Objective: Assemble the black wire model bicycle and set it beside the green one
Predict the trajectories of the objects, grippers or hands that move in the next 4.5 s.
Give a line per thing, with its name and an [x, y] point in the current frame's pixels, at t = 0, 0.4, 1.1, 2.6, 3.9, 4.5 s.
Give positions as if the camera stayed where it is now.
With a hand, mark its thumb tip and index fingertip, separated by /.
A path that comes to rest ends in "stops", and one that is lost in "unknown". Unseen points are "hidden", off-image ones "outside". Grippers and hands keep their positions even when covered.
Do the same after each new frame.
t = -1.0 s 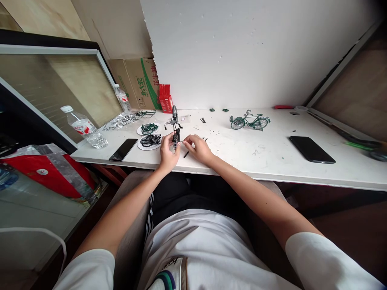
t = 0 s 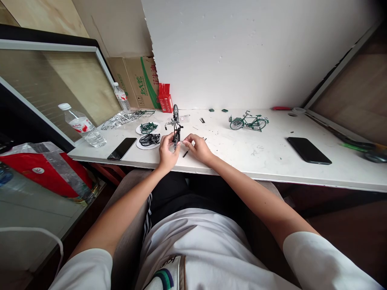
left hand: [180, 142]/[175, 133] [182, 144]/[177, 133] [183, 144]/[177, 135] [182, 143]/[177, 133] [181, 133]/[182, 138] [181, 134]/[180, 139]
right hand: [182, 140]/[186, 144] [182, 140]/[186, 145] [181, 141]/[186, 144] [181, 142]/[183, 136] stops

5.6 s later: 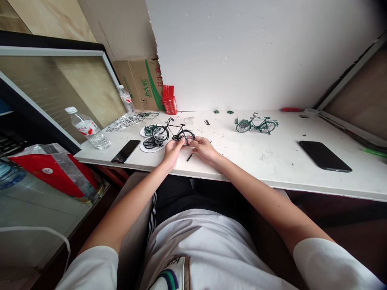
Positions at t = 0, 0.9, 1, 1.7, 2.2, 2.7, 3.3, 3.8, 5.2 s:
black wire model bicycle: [174, 134] [177, 143] [177, 143] [176, 135] [177, 134] [179, 134] [179, 134] [179, 135] [176, 135]
left hand: [186, 138]/[185, 141] [188, 148]/[185, 138] [188, 147]/[185, 139] [183, 139]/[182, 142] [182, 138]/[184, 142] [182, 139]/[183, 142] [182, 139]/[182, 143] [184, 139]/[182, 142] [186, 139]/[185, 142]
right hand: [187, 141]/[185, 140] [195, 135]/[188, 139] [194, 136]/[188, 140] [187, 143]/[187, 138] [193, 142]/[187, 139] [187, 140]/[185, 138] [186, 141]/[184, 139] [187, 139]/[187, 140] [193, 131]/[191, 137]

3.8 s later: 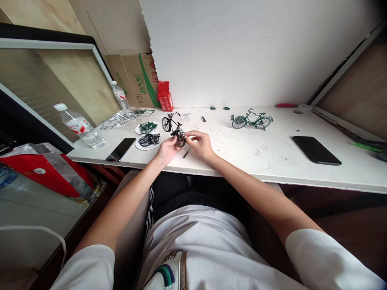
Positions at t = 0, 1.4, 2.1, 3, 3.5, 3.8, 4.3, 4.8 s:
right hand: [183, 136]/[182, 136] [189, 127]/[187, 134] [188, 128]/[186, 134] [200, 140]/[195, 142] [206, 148]/[203, 147] [214, 136]/[202, 129] [203, 133]/[196, 126] [194, 126]/[194, 127]

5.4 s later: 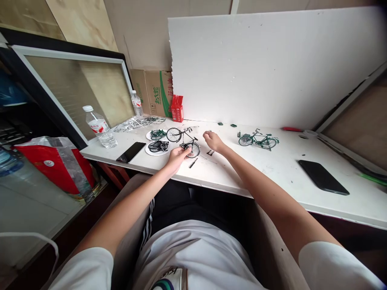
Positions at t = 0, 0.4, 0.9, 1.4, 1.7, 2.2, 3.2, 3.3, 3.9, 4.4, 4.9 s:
right hand: [204, 134]/[205, 140] [206, 141]/[205, 144] [199, 149]/[200, 149] [198, 151]/[199, 151] [199, 152]/[200, 151] [199, 148]/[200, 148] [197, 150]/[200, 153] [198, 150]/[200, 153] [198, 149]/[201, 152] [199, 148]/[203, 145] [197, 150]/[200, 155]

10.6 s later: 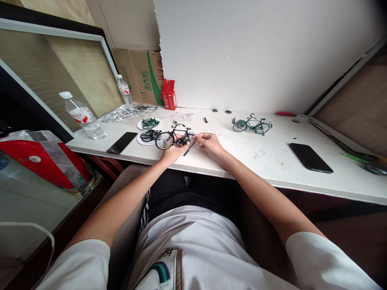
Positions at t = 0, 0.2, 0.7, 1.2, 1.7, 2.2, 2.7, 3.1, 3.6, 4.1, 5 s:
right hand: [192, 137]/[194, 142] [191, 137]/[193, 141] [190, 137]/[193, 139] [192, 137]/[195, 139] [192, 137]/[193, 135] [192, 138]/[192, 133] [192, 138]/[195, 131] stops

